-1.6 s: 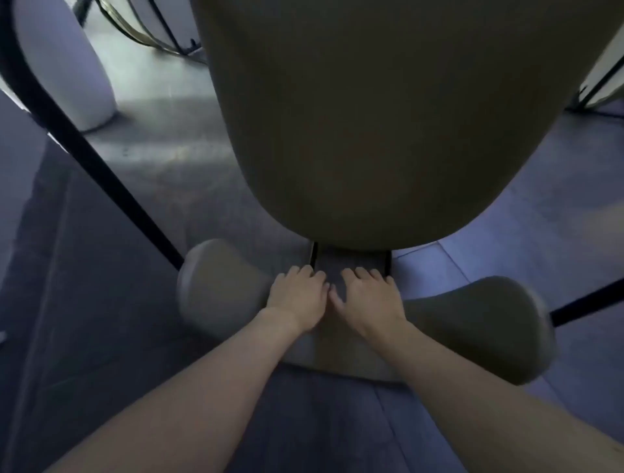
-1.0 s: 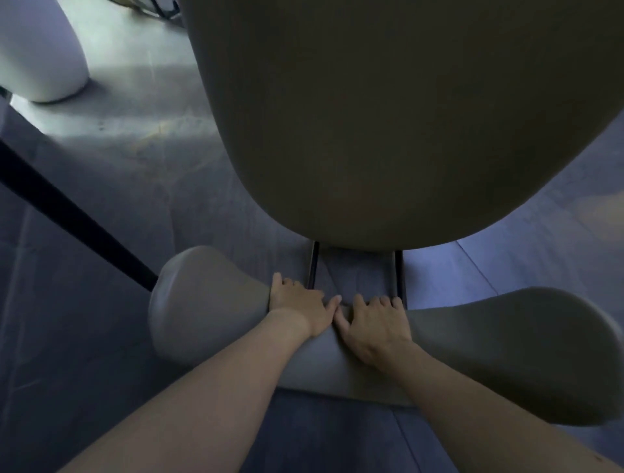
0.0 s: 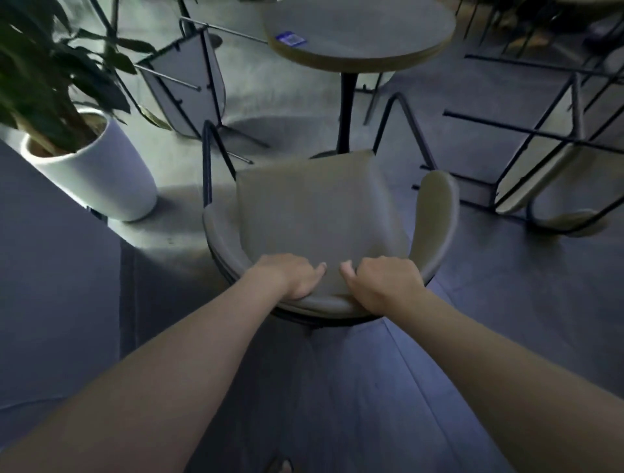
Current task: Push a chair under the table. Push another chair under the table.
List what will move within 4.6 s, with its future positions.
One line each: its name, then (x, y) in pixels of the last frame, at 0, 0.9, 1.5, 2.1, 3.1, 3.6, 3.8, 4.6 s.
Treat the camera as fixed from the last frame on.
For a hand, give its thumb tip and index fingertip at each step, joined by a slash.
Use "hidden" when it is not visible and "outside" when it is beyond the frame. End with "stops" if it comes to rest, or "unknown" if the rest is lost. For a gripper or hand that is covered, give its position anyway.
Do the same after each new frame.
left hand: (325, 262)/(301, 272) (345, 145)/(327, 167) outside outside outside outside outside (588, 160)/(576, 168)
right hand: (356, 271)/(344, 259) (355, 144)/(370, 163) unknown

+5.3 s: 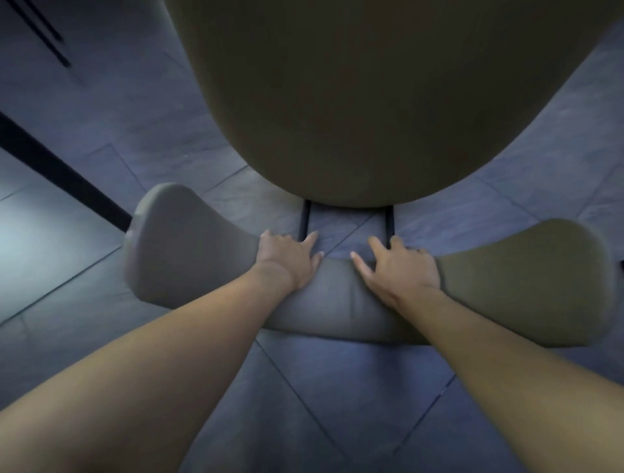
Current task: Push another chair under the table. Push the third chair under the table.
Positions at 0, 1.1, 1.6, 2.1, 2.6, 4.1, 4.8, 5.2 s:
beige padded armchair with black frame: (366, 117) outside outside outside outside stops

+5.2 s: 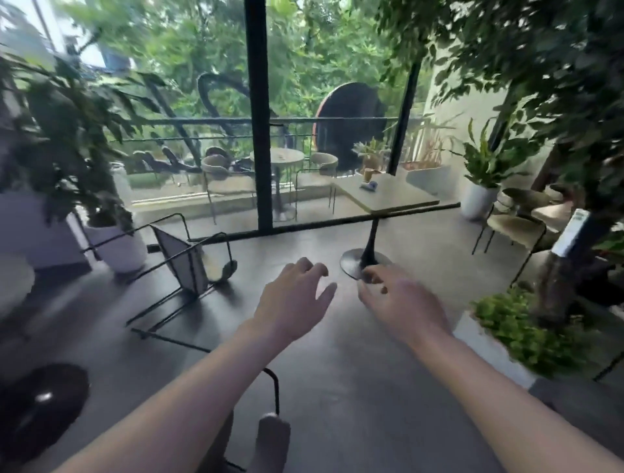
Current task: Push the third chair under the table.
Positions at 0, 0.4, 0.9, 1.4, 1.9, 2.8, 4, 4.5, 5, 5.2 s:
beige padded armchair with black frame: (226, 441) (226, 441) (226, 441) (226, 441) (226, 441) (195, 438) (95, 390) (84, 386) (80, 385) (76, 383)
left hand: (334, 282)/(325, 273) (270, 306)/(254, 307) (225, 367)/(211, 375) (222, 459)/(212, 469) outside outside (103, 405)/(98, 390) (90, 370)/(90, 388) (82, 367)/(76, 377) (77, 365)/(71, 374)
right hand: (361, 280)/(362, 270) (288, 296)/(282, 288) (232, 348)/(223, 345) (228, 450)/(222, 448) outside/(227, 472) (254, 462)/(244, 452) (142, 361)/(117, 366) (109, 354)/(108, 357) (100, 352)/(104, 353) (94, 350)/(102, 350)

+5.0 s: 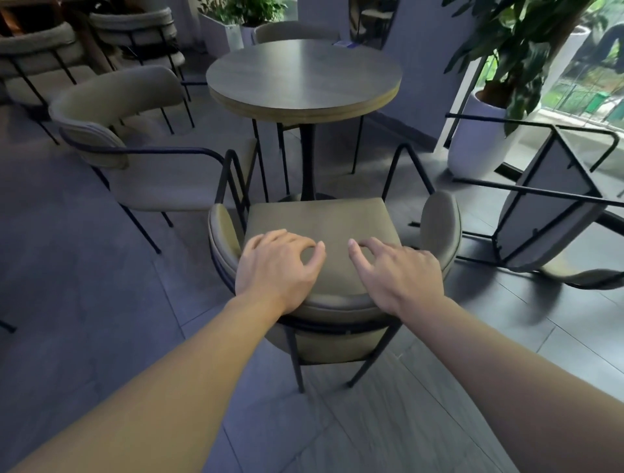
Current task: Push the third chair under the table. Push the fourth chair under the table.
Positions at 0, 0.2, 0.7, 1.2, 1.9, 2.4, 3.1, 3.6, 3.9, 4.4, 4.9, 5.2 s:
beige padded armchair with black frame: (330, 249) (330, 242) (331, 241) (354, 238) stops
left hand: (321, 243)/(313, 246) (320, 234)/(314, 237) (322, 229)/(313, 238) (331, 196)/(326, 203) outside unknown
right hand: (355, 245)/(362, 249) (353, 234)/(364, 242) (353, 230)/(360, 232) (367, 195)/(372, 192) unknown

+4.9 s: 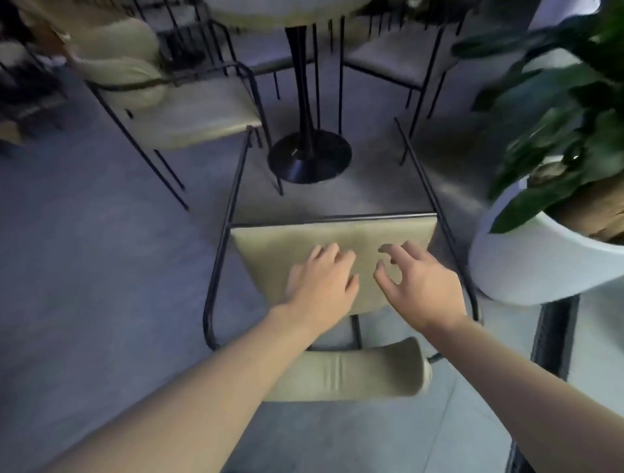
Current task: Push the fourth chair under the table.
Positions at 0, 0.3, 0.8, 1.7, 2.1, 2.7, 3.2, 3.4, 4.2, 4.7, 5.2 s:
beige padded armchair with black frame: (356, 261) (356, 261) (356, 261) (329, 269) (321, 181) (308, 129) (326, 152) (328, 145) (335, 118) (343, 98) (339, 87)
left hand: (356, 270)/(348, 261) (346, 314)/(338, 308) (333, 333)/(324, 330) (321, 340)/(309, 334) (318, 265)/(299, 276) (314, 191)/(295, 211) (324, 202)/(296, 220) (328, 162)/(314, 184) (332, 110)/(327, 128) (344, 79)/(339, 96) (349, 85)/(340, 100)
right hand: (379, 263)/(381, 252) (361, 317)/(365, 310) (348, 337)/(351, 329) (340, 338)/(351, 329) (341, 247)/(358, 246) (333, 173)/(351, 189) (340, 187)/(369, 206) (337, 143)/(352, 158) (364, 112)/(365, 122) (372, 80)/(374, 91) (370, 85)/(373, 94)

